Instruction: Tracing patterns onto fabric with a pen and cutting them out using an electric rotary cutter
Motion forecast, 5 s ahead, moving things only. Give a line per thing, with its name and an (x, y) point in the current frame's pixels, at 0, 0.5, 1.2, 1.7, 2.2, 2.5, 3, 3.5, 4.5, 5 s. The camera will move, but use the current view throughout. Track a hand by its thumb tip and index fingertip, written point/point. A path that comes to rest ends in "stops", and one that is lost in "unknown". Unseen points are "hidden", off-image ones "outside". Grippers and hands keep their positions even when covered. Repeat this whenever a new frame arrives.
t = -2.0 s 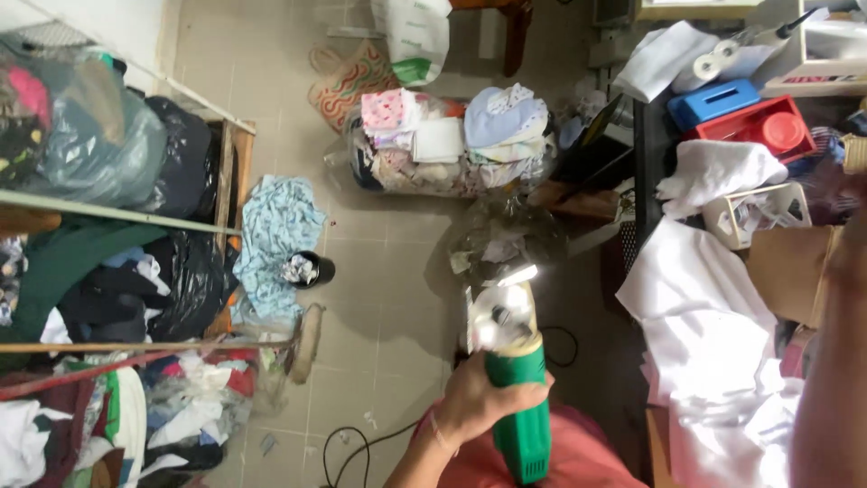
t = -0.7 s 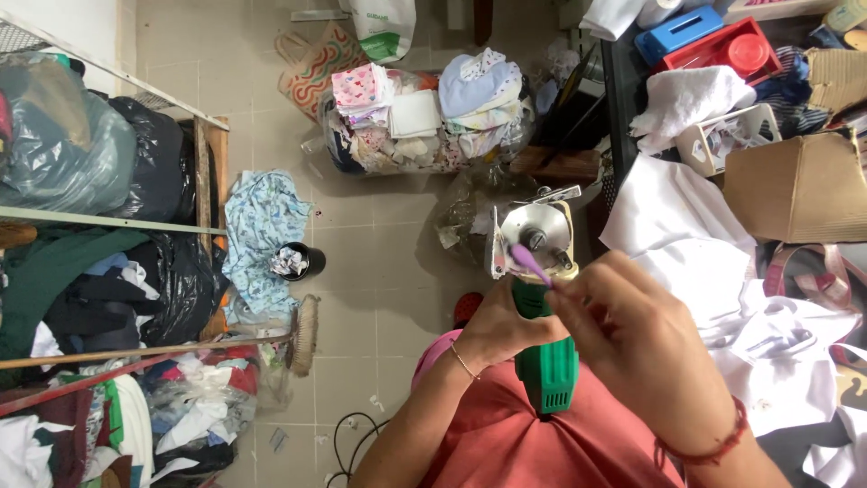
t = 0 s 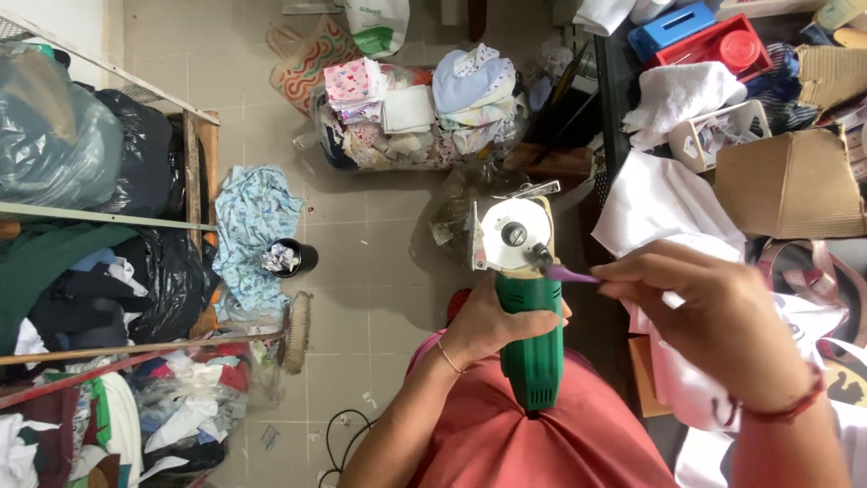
green electric rotary cutter: (527, 298) (533, 303) (538, 308) (546, 309) (551, 309) (537, 308) (546, 316) (542, 314) (529, 305) (535, 320)
purple toothbrush: (585, 278) (585, 262) (589, 273) (628, 262) (608, 266) (638, 247) (621, 219) (604, 220) (599, 273) (630, 282)
left hand: (555, 320)/(561, 313) (562, 325)/(565, 315) (565, 336)/(571, 327) (571, 340)/(580, 328) (579, 336)/(579, 326) (567, 335)/(570, 326) (568, 346)/(577, 337) (568, 346)/(577, 339) (562, 326)/(562, 316) (559, 352)/(569, 337)
right hand: (611, 289)/(593, 285) (669, 253)/(614, 261) (623, 257)/(608, 271) (672, 253)/(660, 258) (588, 273)/(616, 291) (651, 285)/(623, 251) (688, 170)/(655, 218) (642, 201)/(630, 224) (632, 267)/(621, 279) (650, 282)/(653, 293)

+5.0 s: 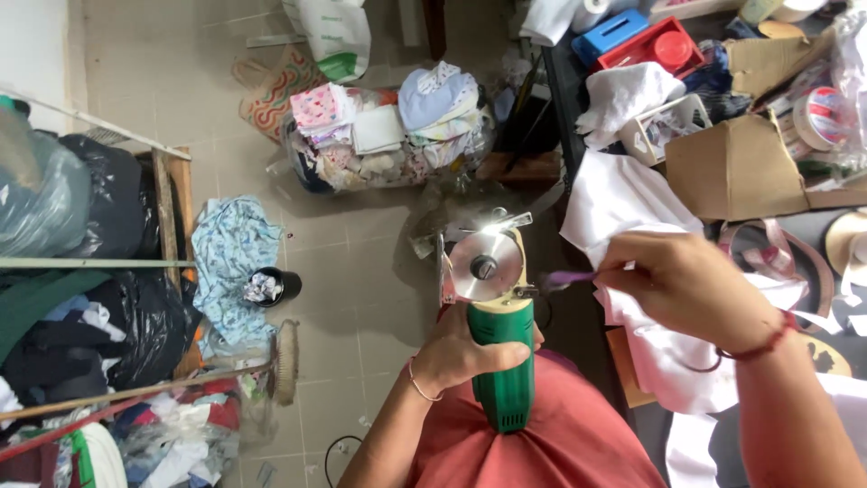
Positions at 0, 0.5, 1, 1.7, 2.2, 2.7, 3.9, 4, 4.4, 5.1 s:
green electric rotary cutter: (500, 323) (502, 333) (498, 333) (498, 326) (505, 318) (490, 320) (503, 341) (499, 338) (496, 337) (491, 309)
purple toothbrush: (587, 277) (582, 298) (567, 303) (590, 285) (587, 260) (607, 256) (580, 306) (601, 309) (605, 259) (652, 209)
left hand: (524, 350)/(534, 335) (524, 369)/(541, 353) (521, 369)/(536, 355) (523, 354)/(534, 341) (529, 349)/(538, 334) (519, 344)/(524, 330) (534, 366)/(519, 296) (533, 369)/(519, 298) (525, 363)/(530, 338) (523, 334)/(528, 317)
right hand: (605, 275)/(608, 285) (598, 297)/(605, 318) (588, 308)/(599, 330) (612, 297)/(615, 309) (557, 284)/(565, 249) (643, 275)/(616, 277) (530, 321)/(558, 337) (563, 313)/(565, 319) (609, 281)/(609, 257) (680, 186)/(681, 180)

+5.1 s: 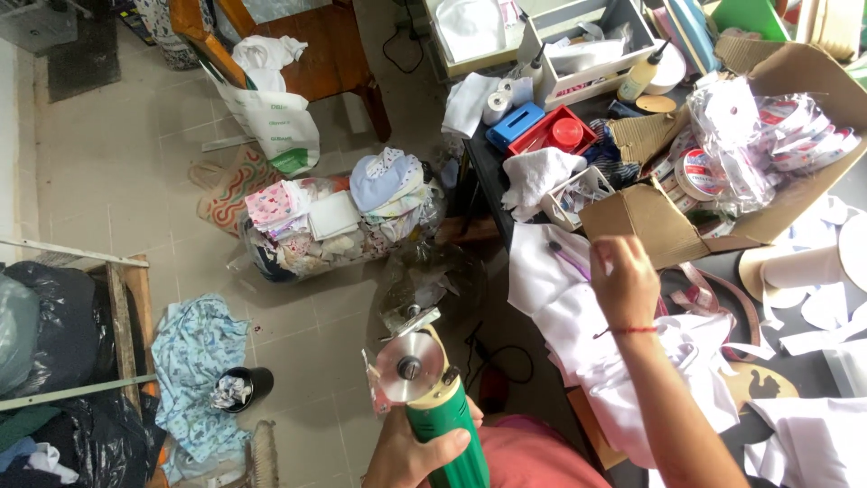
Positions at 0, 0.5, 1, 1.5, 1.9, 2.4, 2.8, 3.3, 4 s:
green electric rotary cutter: (433, 411) (405, 400) (395, 391) (398, 394) (410, 401) (418, 415) (435, 435) (459, 422) (456, 421)
thin metal pin: hidden hidden hidden hidden hidden (458, 325) (453, 364) (475, 361) (469, 372)
left hand: (464, 435)/(471, 411) (441, 423)/(435, 389) (431, 412)/(420, 375) (435, 413)/(427, 377) (439, 421)/(445, 402) (440, 441)/(453, 412) (461, 461)/(472, 433) (498, 462)/(499, 415) (495, 455)/(493, 408)
right hand: (597, 249)/(596, 245) (593, 132)/(594, 135) (597, 143)/(603, 137) (624, 170)/(619, 155) (629, 166)/(618, 149) (487, 309)/(497, 314) (478, 364)/(487, 363) (485, 365)/(485, 362) (480, 367)/(484, 371)

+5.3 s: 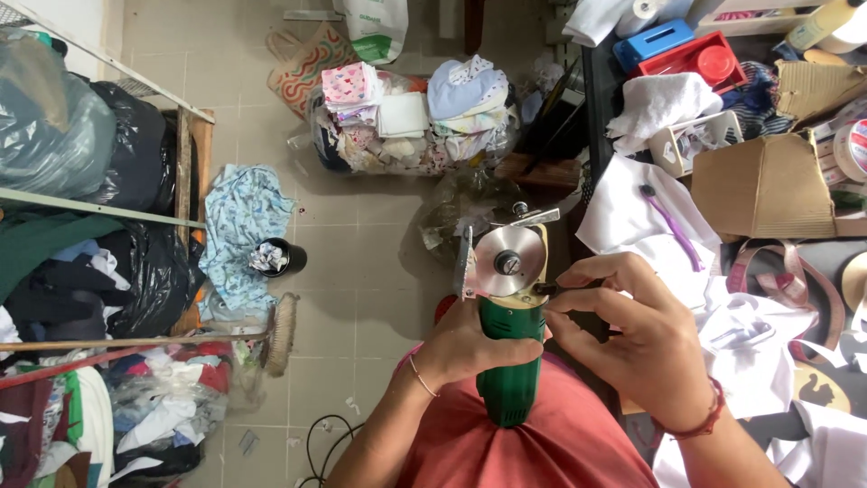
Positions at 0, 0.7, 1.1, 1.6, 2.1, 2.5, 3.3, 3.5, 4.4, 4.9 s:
thin metal pin: (550, 285) (554, 288) (565, 266) (539, 281) (531, 290) (536, 287) (544, 294) (538, 311) (570, 257) (543, 278)
left hand: (538, 346)/(535, 342) (539, 344)/(545, 327) (539, 349)/(545, 326) (532, 352)/(546, 337) (526, 353)/(539, 341) (527, 354)/(544, 341) (536, 342)/(497, 347) (533, 342)/(496, 343) (534, 341)/(527, 328) (533, 340)/(523, 333)
right hand: (552, 313)/(555, 310) (563, 299)/(565, 297) (581, 272)/(584, 272) (568, 286)/(551, 279) (582, 274)/(542, 285) (582, 275)/(546, 284) (551, 305)/(563, 294) (545, 317)/(557, 310) (587, 263)/(596, 261) (560, 286)/(566, 281)

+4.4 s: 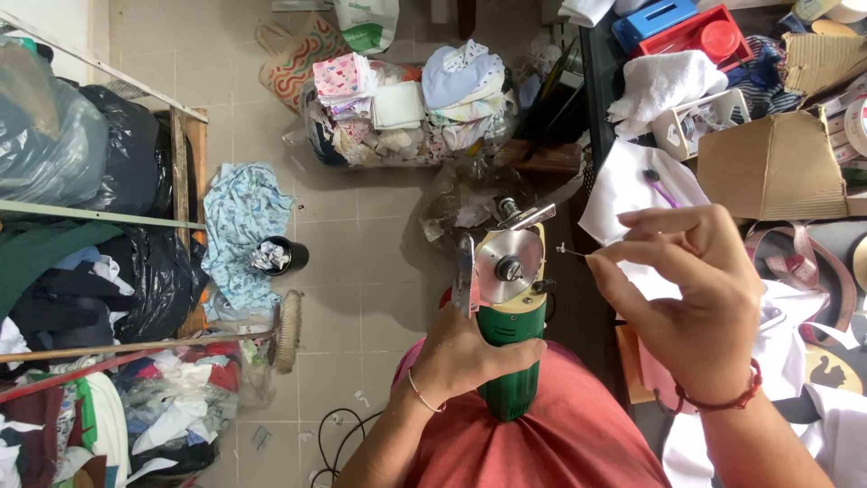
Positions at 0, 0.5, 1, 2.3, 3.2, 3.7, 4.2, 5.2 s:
thin metal pin: (574, 253) (547, 277) (550, 255) (553, 279) (570, 270) (571, 261) (573, 255) (578, 241)
left hand: (540, 340)/(532, 327) (539, 339)/(528, 331) (533, 336)/(536, 316) (537, 353)/(547, 337) (550, 339)/(534, 329) (546, 337)/(521, 334) (549, 335)/(532, 318) (550, 336)/(541, 320)
right hand: (592, 259)/(602, 257) (565, 285)/(571, 280) (567, 263)/(577, 262) (600, 263)/(568, 269) (586, 282)/(592, 270) (587, 268)/(592, 266) (586, 265)/(593, 264) (599, 243)/(601, 258)

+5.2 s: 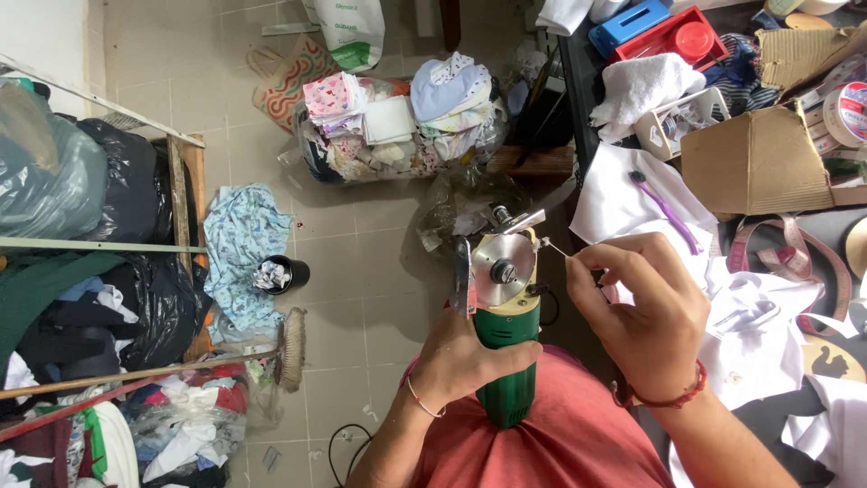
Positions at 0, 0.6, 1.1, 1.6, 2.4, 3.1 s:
green electric rotary cutter: (507, 323) (509, 323) (509, 325) (511, 323) (490, 315) (465, 317)
thin metal pin: (558, 251) (549, 253) (552, 243) (553, 248) (582, 251) (548, 265)
left hand: (538, 345)/(529, 329) (542, 347)/(524, 337) (540, 349)/(535, 335) (542, 347)/(530, 335) (438, 307)/(508, 248) (466, 305)/(483, 338)
right hand: (578, 252)/(581, 267) (565, 252)/(568, 264) (573, 246)/(579, 256) (570, 250)/(582, 264) (595, 265)/(598, 270) (571, 274)/(562, 267)

